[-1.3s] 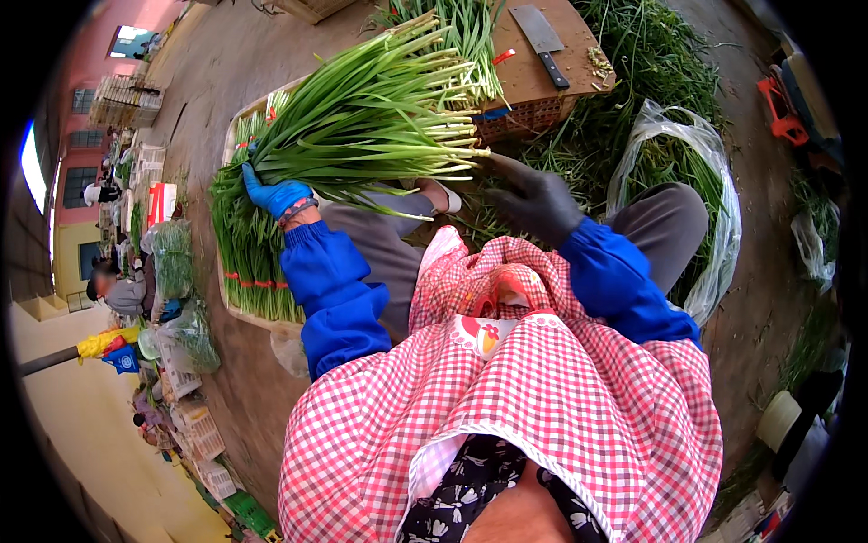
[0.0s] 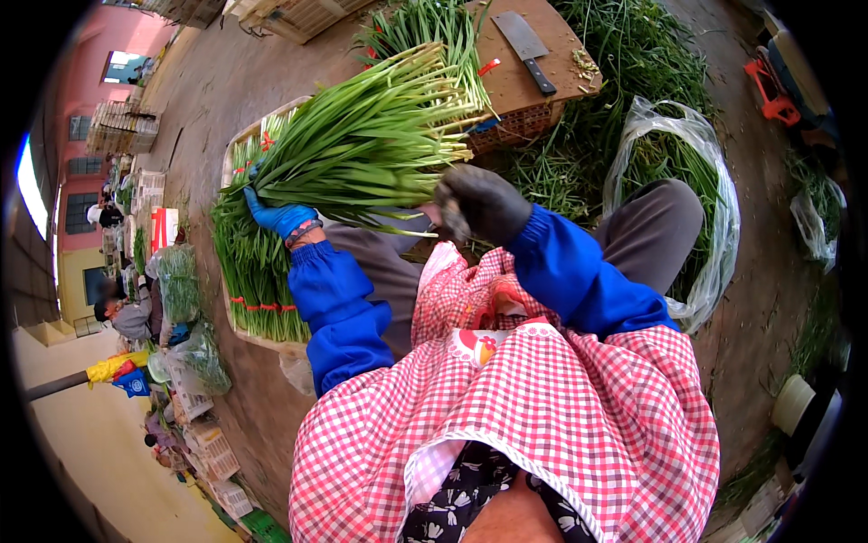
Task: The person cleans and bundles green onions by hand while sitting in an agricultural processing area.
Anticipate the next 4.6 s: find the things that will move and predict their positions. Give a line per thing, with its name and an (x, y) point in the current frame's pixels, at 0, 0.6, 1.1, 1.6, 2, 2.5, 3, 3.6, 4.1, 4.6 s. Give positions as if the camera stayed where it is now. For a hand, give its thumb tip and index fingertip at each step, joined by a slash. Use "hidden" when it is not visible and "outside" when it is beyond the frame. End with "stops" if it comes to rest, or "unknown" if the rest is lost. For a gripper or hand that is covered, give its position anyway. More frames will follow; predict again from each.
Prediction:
bunch of green onions: (355, 143) (345, 151) (345, 163) (336, 162) (327, 156) (336, 156) (326, 164) (329, 161) (323, 164) (332, 166)
left hand: (245, 188)/(249, 170) (235, 191)/(241, 171) (241, 165)/(254, 147) (230, 177)/(239, 164) (216, 202)/(219, 188) (227, 173)/(232, 162) (225, 186)/(227, 176) (230, 168)/(234, 161) (220, 182)/(221, 174) (234, 173)/(238, 173)
right hand: (456, 178)/(452, 199) (460, 170)/(456, 155) (446, 190)/(452, 198) (521, 214)/(520, 221) (542, 234)/(532, 212) (447, 152)/(436, 171) (466, 159)/(459, 149) (487, 212)/(474, 221) (511, 176)/(507, 159) (599, 198)/(574, 221)

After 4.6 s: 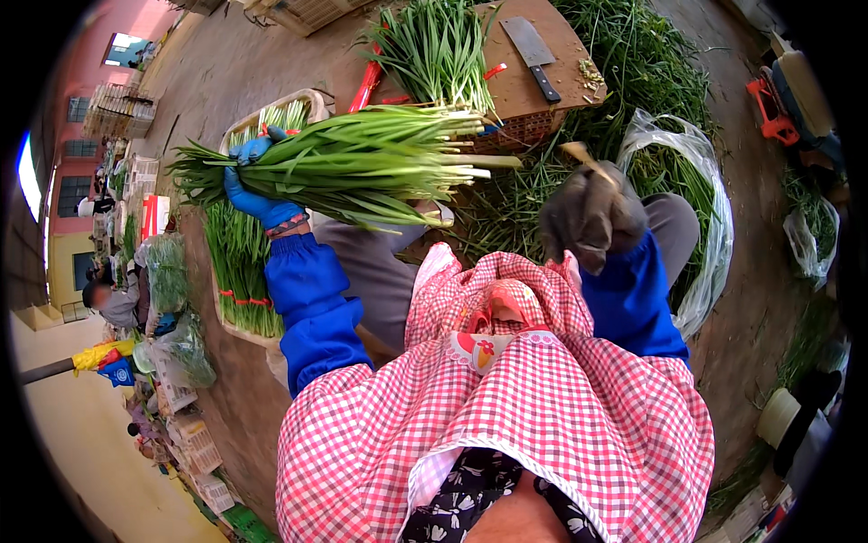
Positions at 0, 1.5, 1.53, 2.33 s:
bunch of green onions: (332, 163) (372, 166) (372, 165) (335, 169)
left hand: (231, 165)/(234, 165) (263, 144)/(271, 140) (263, 143)/(271, 138) (224, 168)/(227, 166)
right hand: (608, 213)/(581, 234) (457, 171)/(463, 160) (456, 169)/(461, 160) (525, 207)/(521, 212)

